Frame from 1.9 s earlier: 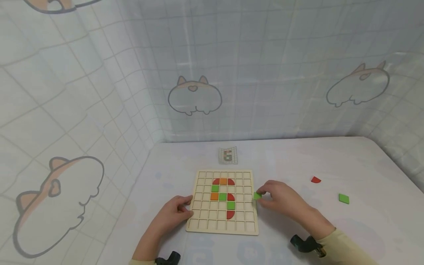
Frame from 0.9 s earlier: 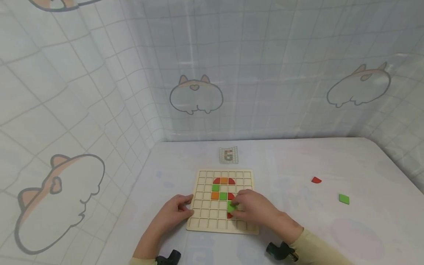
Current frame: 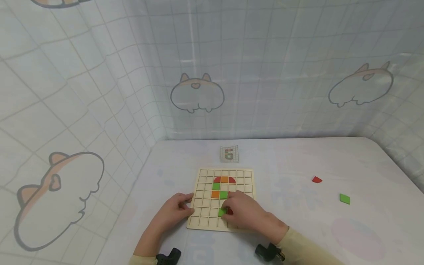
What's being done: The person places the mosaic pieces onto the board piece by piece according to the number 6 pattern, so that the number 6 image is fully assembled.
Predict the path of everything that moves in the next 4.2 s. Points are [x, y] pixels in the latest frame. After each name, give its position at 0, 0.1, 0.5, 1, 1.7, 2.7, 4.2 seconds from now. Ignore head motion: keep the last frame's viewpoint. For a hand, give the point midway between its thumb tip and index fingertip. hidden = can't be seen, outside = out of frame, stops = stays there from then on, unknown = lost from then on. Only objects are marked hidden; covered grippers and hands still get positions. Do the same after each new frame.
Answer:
right hand: [217, 217] [217, 217] [218, 219] [220, 212] [263, 191] [309, 180] [311, 186]

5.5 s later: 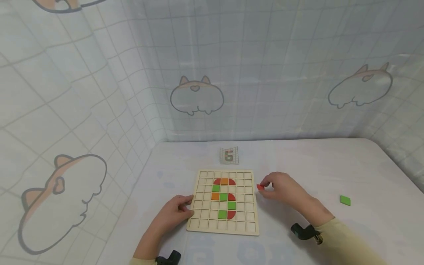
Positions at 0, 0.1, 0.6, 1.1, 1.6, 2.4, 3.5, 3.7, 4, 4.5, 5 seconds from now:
red quarter-circle mosaic tile: [260, 187] [256, 189] [235, 196] [222, 205] [214, 211] stops
right hand: [256, 192] [251, 194] [232, 201] [216, 211] [208, 217] [209, 217] [254, 201] [265, 199] [279, 198] [298, 196] [315, 196]

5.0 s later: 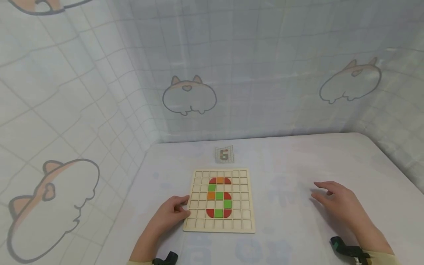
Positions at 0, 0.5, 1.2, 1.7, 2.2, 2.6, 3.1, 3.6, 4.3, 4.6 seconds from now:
green square mosaic tile: [338, 194] [338, 194] [338, 194] [337, 194] [326, 193] [307, 191] [286, 185] [265, 185] [239, 192] [229, 196]
right hand: [310, 192] [332, 192] [334, 198] [334, 198] [321, 196] [302, 195] [281, 190] [261, 191] [233, 198] [223, 200]

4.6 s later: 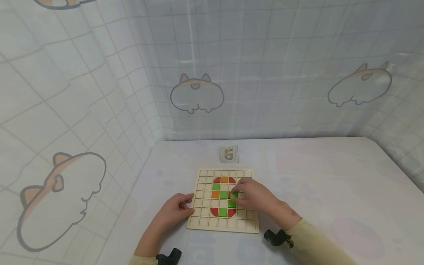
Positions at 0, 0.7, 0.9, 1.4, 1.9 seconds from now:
green square mosaic tile: [234, 196] [217, 202] stops
right hand: [227, 200] [210, 206] [209, 206] stops

